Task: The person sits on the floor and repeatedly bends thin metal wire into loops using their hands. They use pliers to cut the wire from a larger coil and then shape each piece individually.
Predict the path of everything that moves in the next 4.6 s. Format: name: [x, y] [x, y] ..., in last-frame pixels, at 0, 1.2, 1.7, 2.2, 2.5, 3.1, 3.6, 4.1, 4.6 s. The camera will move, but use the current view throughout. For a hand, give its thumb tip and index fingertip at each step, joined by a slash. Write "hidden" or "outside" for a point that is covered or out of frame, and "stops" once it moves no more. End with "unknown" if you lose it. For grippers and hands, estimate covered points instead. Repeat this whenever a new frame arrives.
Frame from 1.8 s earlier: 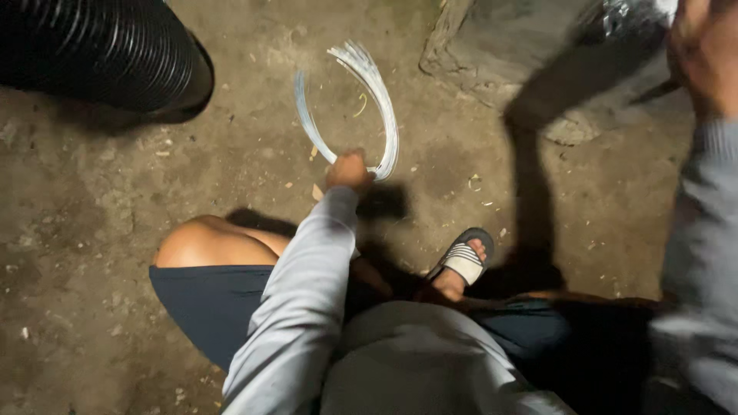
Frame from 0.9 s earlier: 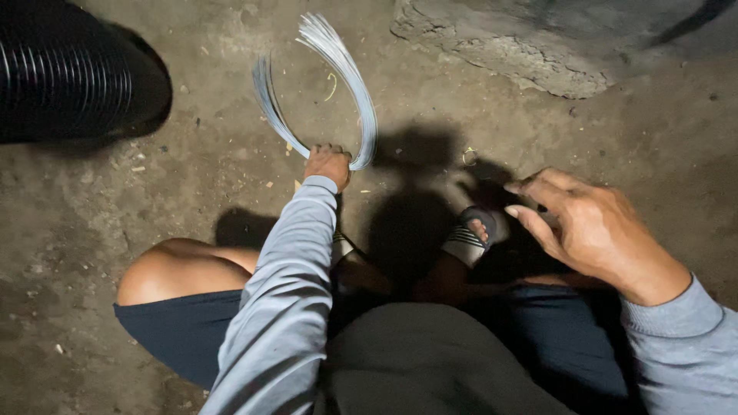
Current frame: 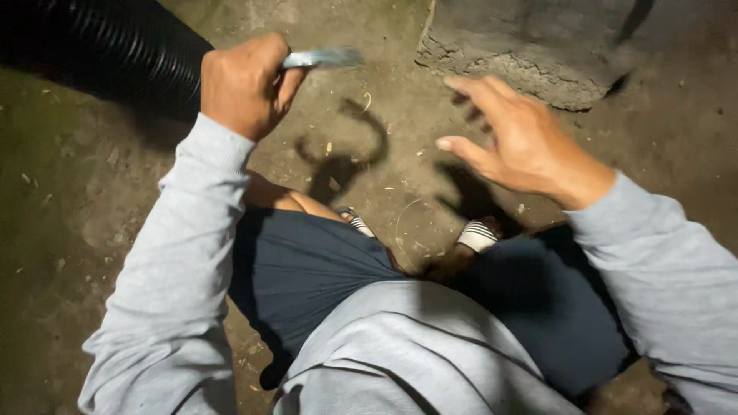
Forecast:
bundle of curved silver wires: [293, 59] [317, 229] [314, 210] [314, 200] [313, 202] [279, 200] stops
thin silver wire strand: hidden hidden hidden hidden hidden hidden [455, 294] [474, 292] [409, 293]
left hand: [303, 67]/[275, 71] [317, 236]/[295, 232] [310, 219]/[295, 204] [300, 205]/[294, 190] [297, 203]/[292, 199] [416, 360]/[422, 338] [368, 238]/[371, 211] [353, 153]/[365, 147] [392, 150]/[401, 142]
right hand: [441, 147]/[449, 80] [339, 220]/[347, 199] [346, 200]/[352, 189] [350, 202]/[348, 183] [358, 200]/[356, 191] [459, 221]/[437, 209] [573, 218]/[562, 196] [481, 226]/[478, 207] [427, 263]/[417, 260]

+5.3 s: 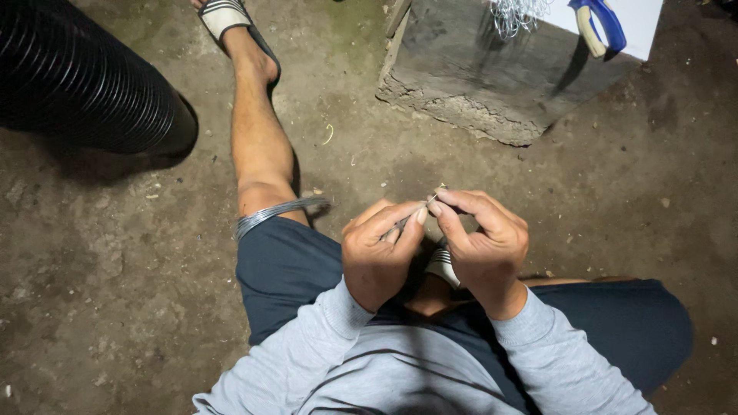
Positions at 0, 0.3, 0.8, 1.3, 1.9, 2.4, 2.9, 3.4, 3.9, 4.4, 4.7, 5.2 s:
thin silver wire strand: [429, 210] [406, 216] [375, 225] [364, 213] [369, 213] [419, 202] [327, 250] [331, 273] [417, 199] [338, 262] [447, 177] [359, 208]
left hand: [420, 214]/[423, 202] [396, 194]/[402, 184] [338, 161]/[349, 155] [208, 159]/[221, 157] [171, 190]/[196, 182] [417, 235]/[404, 212] [420, 220]/[420, 216] [420, 231]/[419, 227] [420, 248]/[418, 259] [437, 275]/[440, 269] [434, 254]/[448, 278] [452, 276]/[456, 272]
right hand: [436, 202]/[443, 190] [424, 213]/[436, 185] [387, 241]/[389, 227] [441, 231]/[450, 226] [461, 229]/[463, 226] [444, 211]/[439, 209] [436, 229]/[424, 228] [433, 231]/[428, 233] [441, 265]/[449, 255] [456, 270]/[453, 279] [474, 292]/[469, 277] [472, 265]/[466, 274]

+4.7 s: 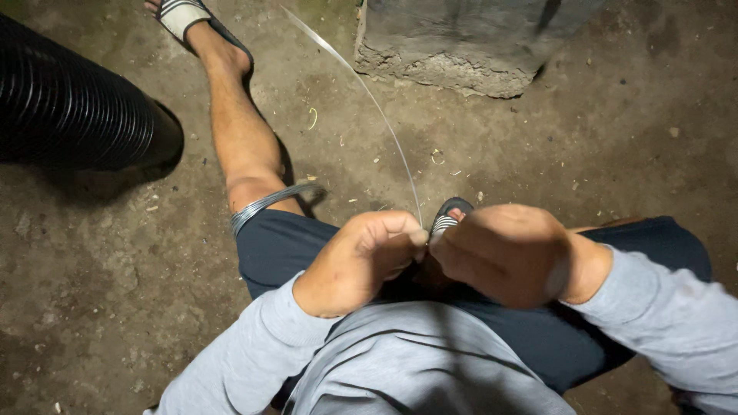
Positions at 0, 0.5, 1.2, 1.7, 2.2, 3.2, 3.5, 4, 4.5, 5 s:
bundle of curved silver wires: [268, 201] [268, 201] [268, 201] [268, 201] [283, 199] [261, 194] [262, 195] [249, 201] [237, 182] [240, 152]
thin silver wire strand: [398, 148] [309, 195] [426, 179] [471, 218] [540, 125] [327, 84] stops
left hand: [402, 230]/[422, 253] [422, 251]/[424, 246] [430, 249]/[445, 244] [445, 228]/[452, 210] [281, 202]/[286, 189] [238, 218]/[229, 203] [235, 227]/[230, 214] [238, 229]/[222, 209] [214, 214]/[216, 226] [217, 189]/[234, 201]
right hand: [450, 263]/[442, 249] [448, 235]/[444, 245] [464, 261]/[454, 245] [504, 230]/[519, 234] [573, 127]/[579, 135] [308, 161]/[309, 174] [298, 161]/[295, 160] [295, 190]/[268, 156] [278, 178]/[281, 171] [280, 157]/[285, 153]

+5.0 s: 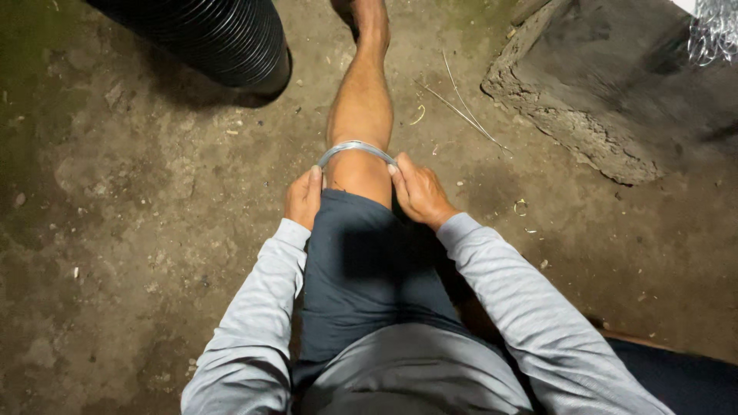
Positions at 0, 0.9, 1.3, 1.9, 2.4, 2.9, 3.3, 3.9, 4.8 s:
bundle of curved silver wires: [355, 145] [364, 206] [366, 196] [368, 197] [371, 204] [351, 183] [347, 187] [347, 177] [348, 88]
thin silver wire strand: hidden hidden hidden hidden hidden hidden hidden [389, 168] [441, 286]
left hand: [315, 167]/[320, 184] [322, 207]/[321, 204] [328, 206]/[323, 197] [332, 208]/[328, 200] [338, 207]/[338, 190] [321, 218]/[318, 182] [302, 214]/[312, 189] [315, 188]/[314, 176] [321, 164]/[335, 147]
right hand: [393, 168]/[398, 166] [413, 210]/[410, 195] [406, 200]/[410, 194] [408, 202]/[412, 196] [409, 208]/[411, 197] [387, 189]/[374, 165] [375, 199]/[370, 189] [427, 170]/[426, 168] [508, 250]/[513, 215]

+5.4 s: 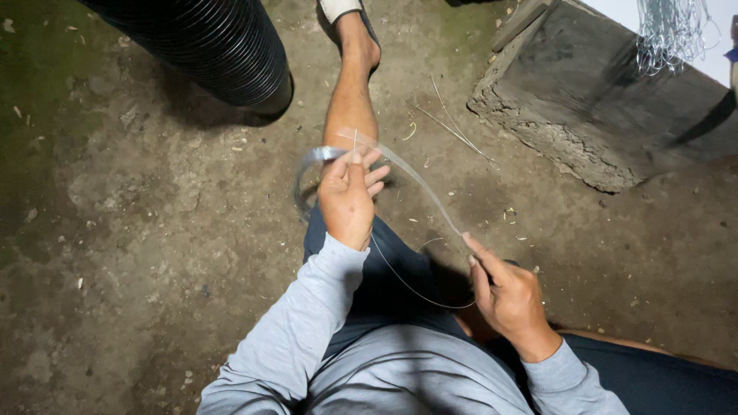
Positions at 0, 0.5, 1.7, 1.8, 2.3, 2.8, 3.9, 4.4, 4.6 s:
thin silver wire strand: [452, 305] [425, 308] [426, 227] [422, 226] [421, 213] [434, 225] [447, 186] [427, 186] [429, 183]
left hand: [355, 157]/[364, 147] [369, 159]/[381, 153] [395, 147]/[410, 143] [390, 146]/[405, 141] [330, 139]/[343, 136] [276, 160]/[292, 165] [430, 198]/[412, 183] [479, 240]/[479, 238] [473, 237]/[476, 238]
right hand: [473, 261]/[468, 235] [440, 291]/[434, 278] [425, 244]/[434, 214] [426, 237]/[431, 218] [474, 253]/[476, 249] [515, 261]/[518, 259] [502, 235]/[497, 234] [482, 247]/[478, 246] [488, 251]/[478, 249]

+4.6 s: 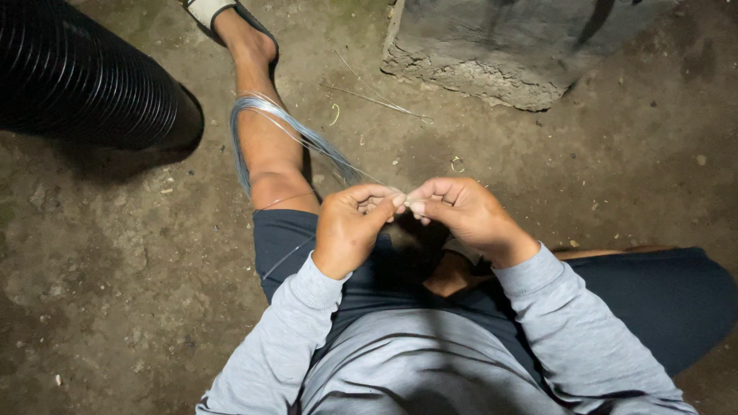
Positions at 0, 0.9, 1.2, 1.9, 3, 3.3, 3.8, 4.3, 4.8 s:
thin silver wire strand: [334, 161] [364, 146] [387, 199] [264, 139] [402, 209] [408, 190] [417, 194] [497, 232] [464, 78]
left hand: [396, 200]/[402, 199] [402, 226]/[403, 229] [393, 235]/[392, 236] [399, 252]/[399, 247] [404, 238]/[403, 238] [403, 251]/[412, 252] [412, 249]/[429, 228] [365, 255]/[381, 240] [254, 160]/[249, 146]
right hand: [417, 208]/[409, 208] [416, 237]/[416, 223] [424, 237]/[419, 221] [426, 244]/[427, 248] [426, 239]/[426, 238] [442, 263]/[424, 237] [452, 259]/[452, 246] [585, 230]/[597, 239] [534, 94]/[529, 103]

